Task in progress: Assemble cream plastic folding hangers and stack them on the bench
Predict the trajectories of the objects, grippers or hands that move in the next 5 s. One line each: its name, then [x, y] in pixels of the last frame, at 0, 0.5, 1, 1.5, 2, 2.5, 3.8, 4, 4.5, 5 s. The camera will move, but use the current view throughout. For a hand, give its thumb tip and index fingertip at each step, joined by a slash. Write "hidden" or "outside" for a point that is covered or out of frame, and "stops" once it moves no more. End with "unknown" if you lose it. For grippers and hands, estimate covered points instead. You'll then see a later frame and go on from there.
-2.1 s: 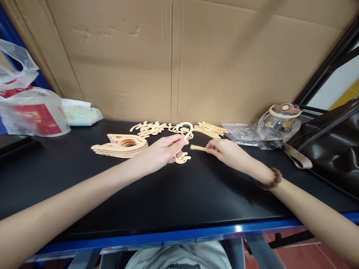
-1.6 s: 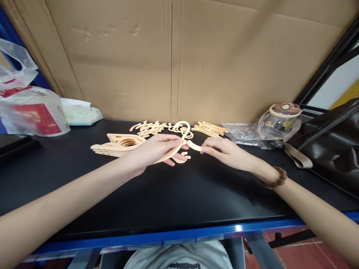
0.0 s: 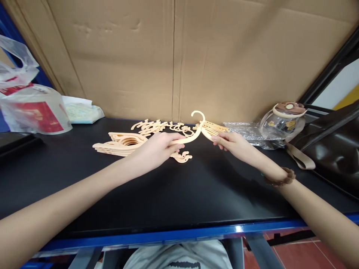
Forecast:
cream folding hanger body with hook: [200, 129] [210, 143] [212, 146] [213, 146] [213, 149] [212, 150] [208, 151] [208, 150] [210, 149] [208, 151]
cream hanger arm: [216, 140] [233, 154] hidden hidden hidden hidden [234, 154] [235, 154] [233, 160] [232, 166]
cream hanger end clip: [181, 158] [181, 158] [181, 158] [180, 148] [181, 156] [182, 157] [180, 154] [181, 148] [185, 134] hidden
left hand: [186, 145]/[189, 144] [192, 153]/[196, 155] [186, 163]/[186, 155] [183, 153]/[181, 152] [194, 157]/[178, 161] [192, 157]/[179, 162] [186, 155]/[176, 155] [183, 152]/[178, 154] [180, 147]/[184, 155] [186, 157]/[192, 159]
right hand: [211, 138]/[216, 148] [198, 154]/[191, 146] [204, 152]/[199, 151] [205, 152]/[204, 155] [204, 158]/[203, 160] [203, 158]/[202, 160] [199, 158]/[201, 162] [200, 157]/[205, 158] [207, 156]/[209, 147] [203, 160]/[203, 144]

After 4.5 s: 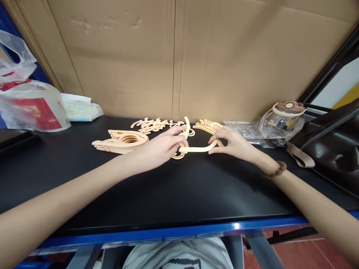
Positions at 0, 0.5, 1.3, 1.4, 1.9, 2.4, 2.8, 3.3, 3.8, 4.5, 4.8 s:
cream folding hanger body with hook: [211, 146] [209, 148] [190, 155] [191, 154] [190, 154] [190, 157] [180, 164] [186, 164] [174, 176] [168, 154] [167, 153]
cream hanger arm: [234, 157] [232, 164] hidden hidden hidden hidden [198, 169] [206, 167] [197, 192] [188, 160] [188, 160]
cream hanger end clip: [186, 131] hidden hidden hidden hidden hidden hidden [174, 142] [172, 143] [169, 134] [170, 134]
cream hanger end clip: [177, 156] [177, 156] [177, 156] [175, 155] [170, 155] [175, 148] [174, 136] [209, 142] [212, 150] [214, 158] [212, 159]
left hand: [181, 144]/[185, 152] [187, 154]/[192, 156] [178, 143]/[177, 145] [178, 157]/[172, 156] [154, 160]/[156, 159] [166, 154]/[166, 159] [180, 137]/[180, 143] [207, 160]/[203, 160] [200, 165]/[195, 163] [202, 165]/[195, 164] [207, 166]/[194, 164]
right hand: [208, 154]/[210, 146] [204, 157]/[203, 142] [198, 161]/[196, 154] [199, 160]/[196, 153] [198, 159]/[197, 160] [196, 162]/[195, 158] [189, 174]/[184, 164] [208, 135]/[207, 143] [212, 154]/[212, 152] [216, 163]/[208, 161] [213, 163]/[206, 163]

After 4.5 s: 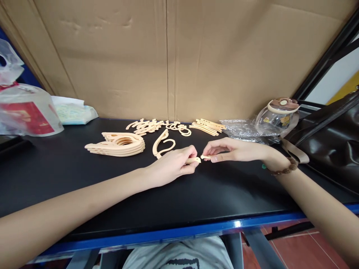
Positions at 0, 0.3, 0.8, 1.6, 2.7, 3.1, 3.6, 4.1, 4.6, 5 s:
cream folding hanger body with hook: [163, 155] [162, 155] [161, 155] [160, 154] [159, 156] [158, 157] [159, 158] [169, 159] [174, 162] [178, 162]
cream hanger arm: [183, 161] [183, 161] [183, 161] [181, 160] [181, 163] [181, 165] [186, 166] [194, 170] [191, 174] [194, 165]
cream hanger end clip: [209, 158] [206, 159] [205, 159] [206, 163] [205, 163] [205, 163] [212, 159] [206, 158] [203, 163] [201, 158]
left hand: [198, 165]/[190, 164] [202, 167]/[190, 165] [203, 166]/[193, 165] [199, 164]/[191, 161] [200, 168]/[192, 166] [202, 169]/[192, 166] [196, 170]/[200, 171] [194, 175]/[193, 161] [165, 160]/[184, 158] [170, 162]/[181, 155]
right hand: [210, 163]/[204, 161] [208, 163]/[201, 163] [208, 163]/[203, 163] [208, 171]/[203, 168] [205, 171]/[200, 170] [204, 170]/[199, 172] [208, 171]/[204, 167] [212, 168]/[207, 172] [198, 162]/[201, 160] [201, 166]/[196, 169]

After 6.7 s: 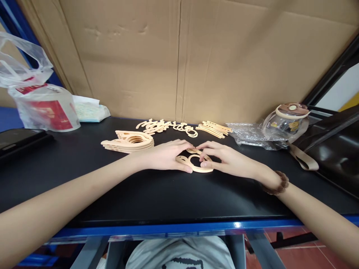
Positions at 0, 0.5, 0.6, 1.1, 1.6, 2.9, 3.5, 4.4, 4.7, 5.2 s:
cream folding hanger body with hook: [196, 162] [196, 163] [196, 162] [197, 164] [198, 166] [198, 164] [135, 131] [131, 137] stops
left hand: [193, 171]/[198, 150] [199, 173]/[198, 153] [198, 169]/[198, 156] [196, 174]/[199, 158] [197, 175]/[201, 158] [202, 176]/[197, 162] [142, 138]/[143, 124] [133, 144]/[140, 127] [134, 143]/[143, 130] [126, 146]/[150, 125]
right hand: [203, 165]/[201, 164] [202, 168]/[190, 163] [203, 168]/[191, 163] [203, 168]/[190, 161] [205, 168]/[194, 165] [205, 177]/[204, 160] [206, 168]/[203, 155] [205, 170]/[200, 157] stops

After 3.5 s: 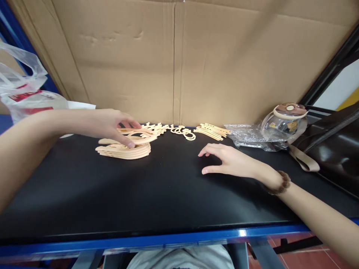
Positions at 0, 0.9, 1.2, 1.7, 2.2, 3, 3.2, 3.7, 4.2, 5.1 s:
left hand: [137, 143]/[139, 129] [128, 150]/[136, 132] [129, 148]/[139, 135] [121, 152]/[146, 130] [126, 146]/[147, 129] [206, 196]/[206, 166] [191, 168]/[200, 156] [202, 187]/[199, 164] [205, 192]/[199, 164] [193, 182]/[195, 168]
right hand: [203, 173]/[201, 158] [203, 175]/[198, 161] [203, 175]/[198, 161] [203, 175]/[197, 162] [204, 175]/[197, 162] [264, 173]/[256, 158] [239, 166]/[231, 151] [229, 138]/[225, 137] [216, 140]/[214, 137] [187, 131]/[186, 129]

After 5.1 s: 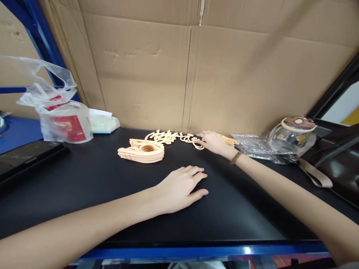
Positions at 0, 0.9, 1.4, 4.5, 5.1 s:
cream hanger hook: [199, 144] [199, 144] [199, 168] [200, 177] [200, 177]
pair of cream hanger arms: hidden hidden hidden [217, 171] [213, 164]
left hand: [208, 192]/[207, 177] [196, 165]/[199, 154] [198, 171]/[196, 174] unknown
right hand: [197, 140]/[196, 137] [210, 139]/[209, 142] [214, 164]/[209, 159] [229, 174]/[229, 177] [211, 181]/[213, 178]

